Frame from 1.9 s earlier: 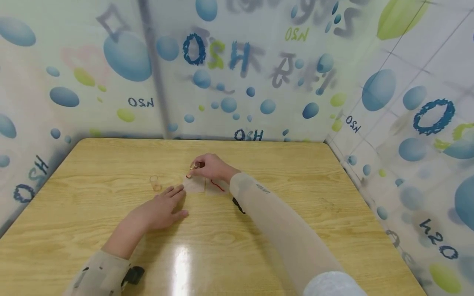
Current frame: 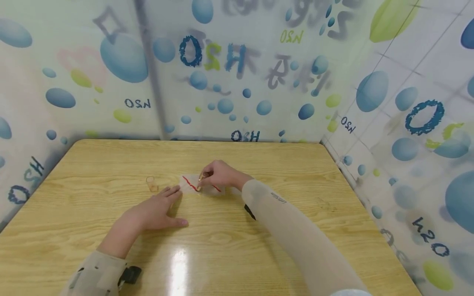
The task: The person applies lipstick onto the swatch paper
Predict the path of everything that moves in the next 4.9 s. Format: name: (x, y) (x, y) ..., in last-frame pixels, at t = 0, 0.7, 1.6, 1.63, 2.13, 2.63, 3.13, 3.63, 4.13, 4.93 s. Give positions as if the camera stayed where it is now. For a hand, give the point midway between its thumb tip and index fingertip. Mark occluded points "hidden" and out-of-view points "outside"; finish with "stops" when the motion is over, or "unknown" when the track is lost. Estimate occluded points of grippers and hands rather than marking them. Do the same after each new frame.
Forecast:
silver tube of red lipstick: (201, 180) (203, 181) (207, 168) (207, 168) (211, 166) (216, 173) (216, 178) (218, 184) (220, 183) (222, 185)
left hand: (181, 205) (180, 205) (194, 181) (195, 180) (199, 170) (205, 172) (206, 178) (205, 185) (211, 183) (208, 187)
right hand: (196, 185) (198, 182) (203, 170) (203, 169) (208, 168) (213, 175) (214, 181) (213, 188) (216, 185) (215, 190)

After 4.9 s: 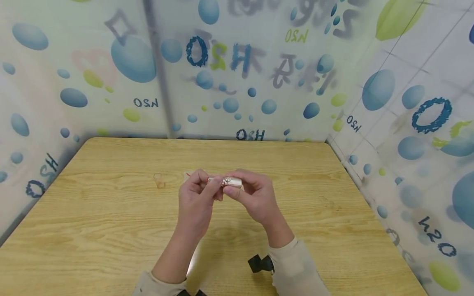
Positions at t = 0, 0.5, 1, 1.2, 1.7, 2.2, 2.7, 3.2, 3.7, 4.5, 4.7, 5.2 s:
silver tube of red lipstick: (227, 181) (228, 180) (235, 175) (236, 176) (236, 176) (236, 175) (236, 177) (234, 176) (230, 173) (225, 179) (224, 179) (221, 180)
clear plastic lipstick cap: (159, 180) (159, 180) (159, 180) (159, 180) (159, 180) (159, 179) (168, 166) (182, 165) (194, 169) (208, 177) (209, 178) (205, 177)
left hand: (213, 183) (216, 183) (194, 165) (167, 164) (158, 175) (160, 176) (166, 166) (177, 166) (190, 172) (205, 179) stops
right hand: (220, 186) (222, 184) (229, 179) (230, 179) (230, 179) (230, 179) (230, 179) (228, 179) (225, 175) (220, 181) (218, 182) (214, 181)

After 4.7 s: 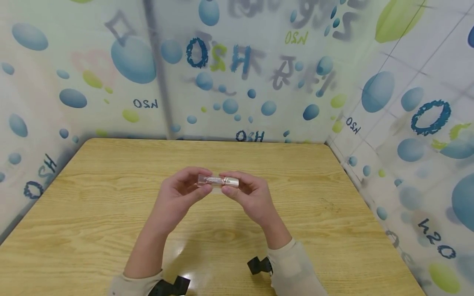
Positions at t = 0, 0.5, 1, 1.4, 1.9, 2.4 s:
silver tube of red lipstick: (224, 181) (221, 182) (216, 187) (223, 181) (254, 171) (266, 180)
clear plastic lipstick cap: (210, 180) (207, 179) (221, 175) (226, 168) (257, 161) (268, 171)
left hand: (206, 181) (204, 179) (217, 172) (217, 169) (186, 167) (176, 173)
right hand: (218, 183) (214, 182) (217, 183) (224, 177) (250, 168) (262, 176)

